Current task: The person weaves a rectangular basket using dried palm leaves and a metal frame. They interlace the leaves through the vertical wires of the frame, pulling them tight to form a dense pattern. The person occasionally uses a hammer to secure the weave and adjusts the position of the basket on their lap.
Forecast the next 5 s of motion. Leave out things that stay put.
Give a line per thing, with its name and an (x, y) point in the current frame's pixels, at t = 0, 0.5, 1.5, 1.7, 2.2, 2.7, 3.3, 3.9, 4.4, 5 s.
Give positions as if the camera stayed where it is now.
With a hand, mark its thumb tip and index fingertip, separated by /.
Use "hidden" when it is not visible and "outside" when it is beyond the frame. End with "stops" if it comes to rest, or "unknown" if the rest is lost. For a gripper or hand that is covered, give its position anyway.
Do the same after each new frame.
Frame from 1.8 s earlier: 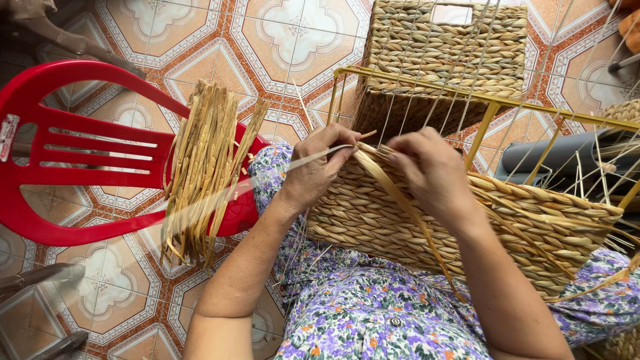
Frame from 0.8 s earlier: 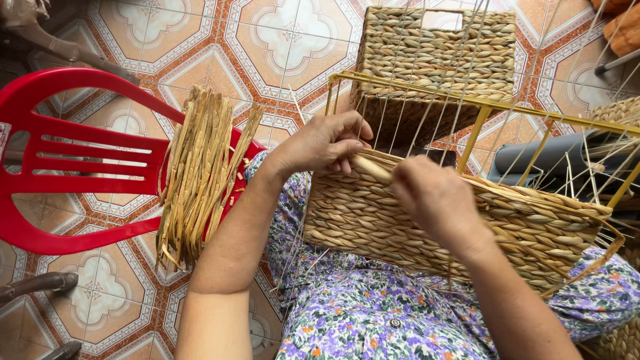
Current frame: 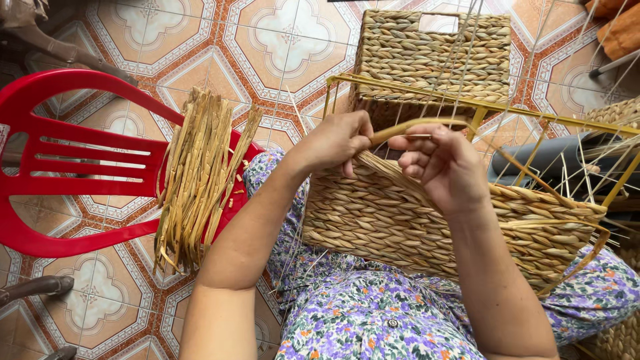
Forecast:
left hand: (370, 141)/(368, 141) (379, 135)/(381, 136) (379, 147)/(376, 144) (378, 151)/(383, 146) (390, 150)/(390, 145) (385, 132)/(390, 135) (405, 159)/(401, 156) (401, 148)/(396, 149) (407, 149)/(409, 153) (419, 167)/(424, 165)
right hand: (438, 132)/(415, 131) (432, 176)/(439, 170) (411, 160)/(409, 156) (400, 138)/(399, 122) (467, 159)/(457, 149) (432, 176)/(436, 169) (456, 172)/(453, 161) (430, 151)/(423, 147) (451, 179)/(460, 179) (460, 190)/(467, 181)

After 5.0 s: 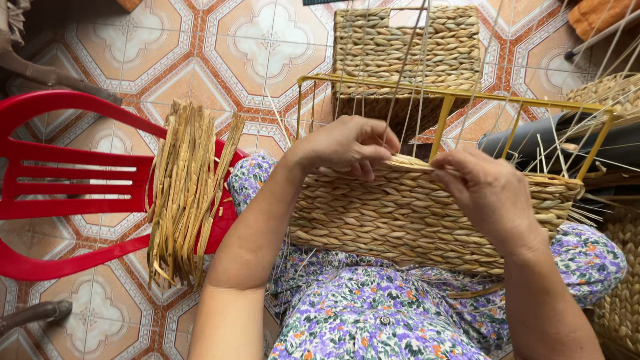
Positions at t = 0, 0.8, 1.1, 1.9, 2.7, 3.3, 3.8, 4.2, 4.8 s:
left hand: (392, 157)/(398, 154) (393, 140)/(390, 136) (394, 152)/(393, 148) (394, 151)/(398, 139) (407, 153)/(402, 154) (385, 130)/(391, 127) (436, 162)/(433, 154) (427, 165)/(422, 160) (421, 150)/(414, 155)
right hand: (432, 175)/(438, 166) (470, 125)/(453, 129) (471, 149)/(462, 139) (423, 192)/(429, 186) (428, 155)/(426, 147) (465, 173)/(475, 164) (515, 176)/(530, 153) (441, 140)/(455, 135) (446, 149)/(448, 129)

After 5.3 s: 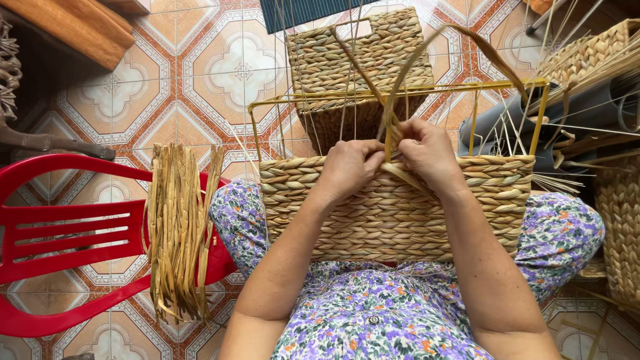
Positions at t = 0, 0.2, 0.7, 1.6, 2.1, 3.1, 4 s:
left hand: (385, 153)/(387, 146) (382, 158)/(386, 155) (313, 141)/(318, 128) (372, 169)/(386, 154) (397, 156)/(398, 149) (407, 151)/(411, 144) (187, 188)/(179, 189)
right hand: (402, 143)/(397, 135) (413, 156)/(409, 150) (451, 153)/(444, 143) (459, 215)/(456, 204) (432, 162)/(427, 153) (445, 151)/(450, 127) (473, 164)/(468, 161)

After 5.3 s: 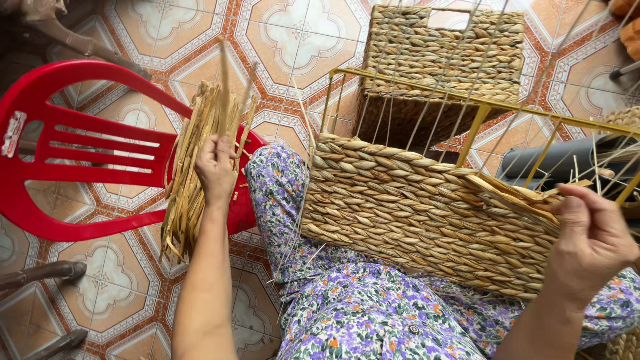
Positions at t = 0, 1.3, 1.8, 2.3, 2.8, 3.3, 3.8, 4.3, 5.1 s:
partly woven basket on yellow metal frame: (440, 205) (473, 213) (468, 211) (463, 214) (466, 213) (472, 213) (467, 214) (475, 213) (466, 212)
few long dried palm leaf strips: (228, 125) (596, 219) (559, 221) (547, 218) (537, 230) (521, 222) (503, 211) (548, 190) (530, 204)
left hand: (226, 137)/(233, 141) (410, 223)/(417, 203) (497, 201)/(509, 191) (490, 207)/(506, 187) (474, 185)/(485, 169) (482, 192)/(483, 184) (493, 173)/(489, 162) (508, 177)/(500, 171) (508, 172)/(497, 173)
right hand: (568, 199)/(562, 191) outside outside (542, 195)/(543, 183) (534, 202)/(538, 192) (505, 189)/(509, 174) (486, 209)/(511, 199) (575, 197)/(578, 186) (595, 196)/(583, 191)

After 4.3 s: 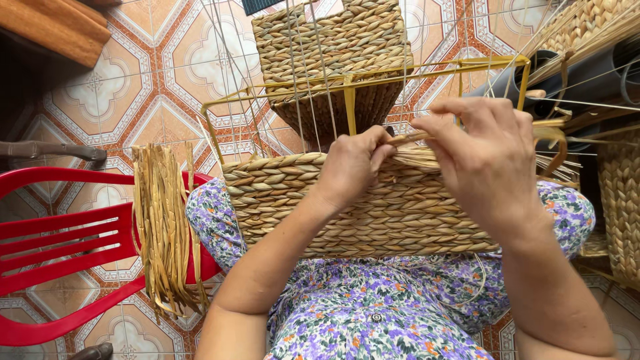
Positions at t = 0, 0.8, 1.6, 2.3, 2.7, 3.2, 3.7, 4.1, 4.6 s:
few long dried palm leaf strips: (420, 145) (419, 161) (419, 168) (454, 120) (454, 113) (457, 128) (442, 162) (433, 155) (461, 145)
left hand: (393, 143)/(386, 139) (393, 138)/(388, 141) (376, 142)/(379, 129) (411, 142)/(400, 139) (402, 149)/(403, 147) (409, 148)/(411, 143) (420, 128)/(426, 132) (395, 139)/(390, 124) (433, 156)/(429, 154)
right hand: (430, 147)/(427, 137) (463, 135)/(451, 134) (425, 184)/(439, 158) (437, 161)/(435, 148) (455, 110)/(449, 111) (493, 110)/(474, 106) (455, 149)/(470, 142) (443, 186)/(456, 163) (492, 134)/(490, 125)

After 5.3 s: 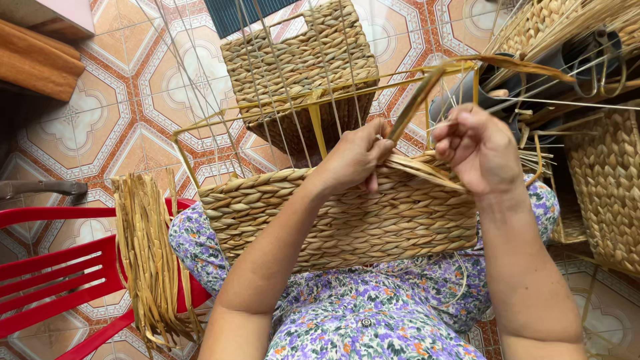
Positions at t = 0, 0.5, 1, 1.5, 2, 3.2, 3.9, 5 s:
few long dried palm leaf strips: (420, 168) (425, 167) (420, 161) (430, 149) (446, 117) (451, 140) (435, 159) (450, 119)
left hand: (390, 143)/(390, 145) (402, 134)/(409, 140) (386, 139)/(373, 138) (412, 156)/(418, 157) (406, 146)/(410, 138) (423, 152)/(426, 146) (419, 125)/(420, 134) (431, 136)/(423, 130)
right hand: (464, 110)/(457, 115) (441, 155)/(442, 141) (436, 175)/(441, 159) (440, 144)/(435, 133) (426, 129)/(423, 116) (452, 126)/(450, 116) (441, 147)/(444, 132) (453, 136)/(453, 129)

